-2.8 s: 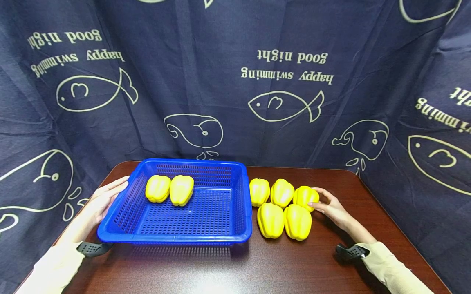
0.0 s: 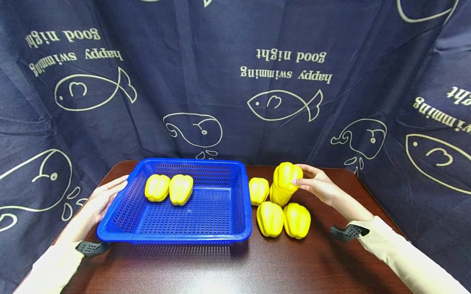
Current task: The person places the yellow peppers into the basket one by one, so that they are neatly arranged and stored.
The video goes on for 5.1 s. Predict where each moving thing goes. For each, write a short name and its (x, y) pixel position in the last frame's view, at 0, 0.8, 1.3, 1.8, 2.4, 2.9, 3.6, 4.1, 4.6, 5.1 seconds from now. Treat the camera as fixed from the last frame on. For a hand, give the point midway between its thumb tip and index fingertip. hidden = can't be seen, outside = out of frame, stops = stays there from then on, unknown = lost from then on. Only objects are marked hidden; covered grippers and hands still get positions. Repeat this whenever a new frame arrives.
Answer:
yellow bell pepper: (288, 177) (257, 172) (233, 171) (218, 169) (206, 177) (205, 185) (204, 190) stops
right hand: (294, 176) (263, 170) (238, 167) (221, 165) (208, 173) (206, 181) (205, 186) stops

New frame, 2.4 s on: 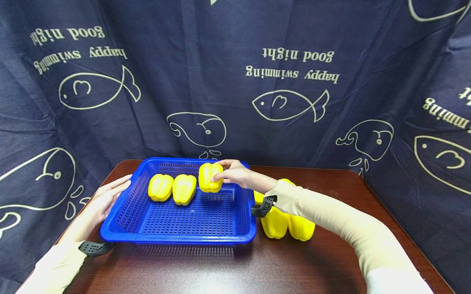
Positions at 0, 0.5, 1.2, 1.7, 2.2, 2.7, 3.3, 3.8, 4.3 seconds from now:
yellow bell pepper: (210, 177) (209, 186) (208, 190) stops
right hand: (212, 173) (210, 181) (208, 186) (207, 187) (208, 186) (211, 186) (212, 186) (218, 179) (231, 170)

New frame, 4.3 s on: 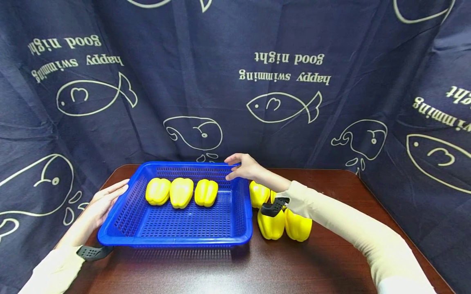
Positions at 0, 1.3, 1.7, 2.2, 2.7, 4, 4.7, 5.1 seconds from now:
yellow bell pepper: (298, 225) (298, 225) (298, 225) (298, 225) (298, 225) (298, 223) (301, 213) (299, 207)
right hand: (226, 172) (281, 174) (295, 184) (302, 199) (303, 210) (300, 217) (304, 208) (301, 201)

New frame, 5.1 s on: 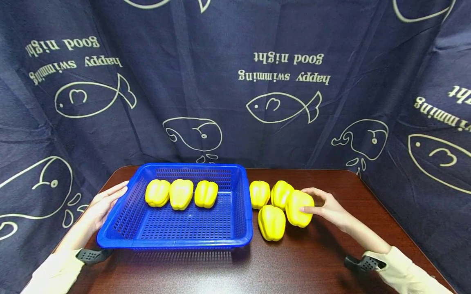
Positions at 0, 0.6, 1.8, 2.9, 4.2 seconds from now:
yellow bell pepper: (300, 208) (289, 199) (247, 193) (195, 191) (162, 206)
right hand: (302, 202) (290, 192) (247, 186) (194, 183) (162, 198)

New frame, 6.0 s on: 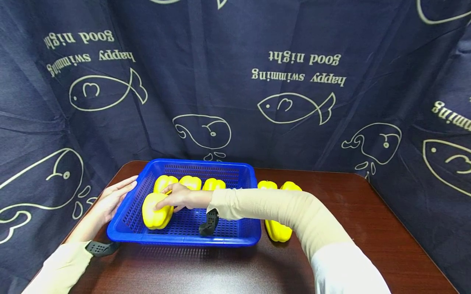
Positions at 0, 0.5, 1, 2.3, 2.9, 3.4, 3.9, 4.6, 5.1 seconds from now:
right hand: (157, 203) (154, 206) (154, 210) (160, 205) (164, 199) (169, 190) (183, 178) (212, 169) (237, 167)

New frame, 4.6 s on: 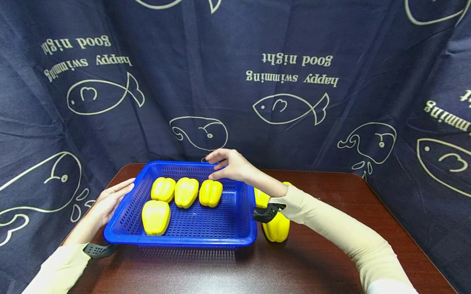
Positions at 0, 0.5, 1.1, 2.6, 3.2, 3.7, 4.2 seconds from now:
right hand: (208, 170) (233, 168) (255, 173) (292, 185) (292, 190) stops

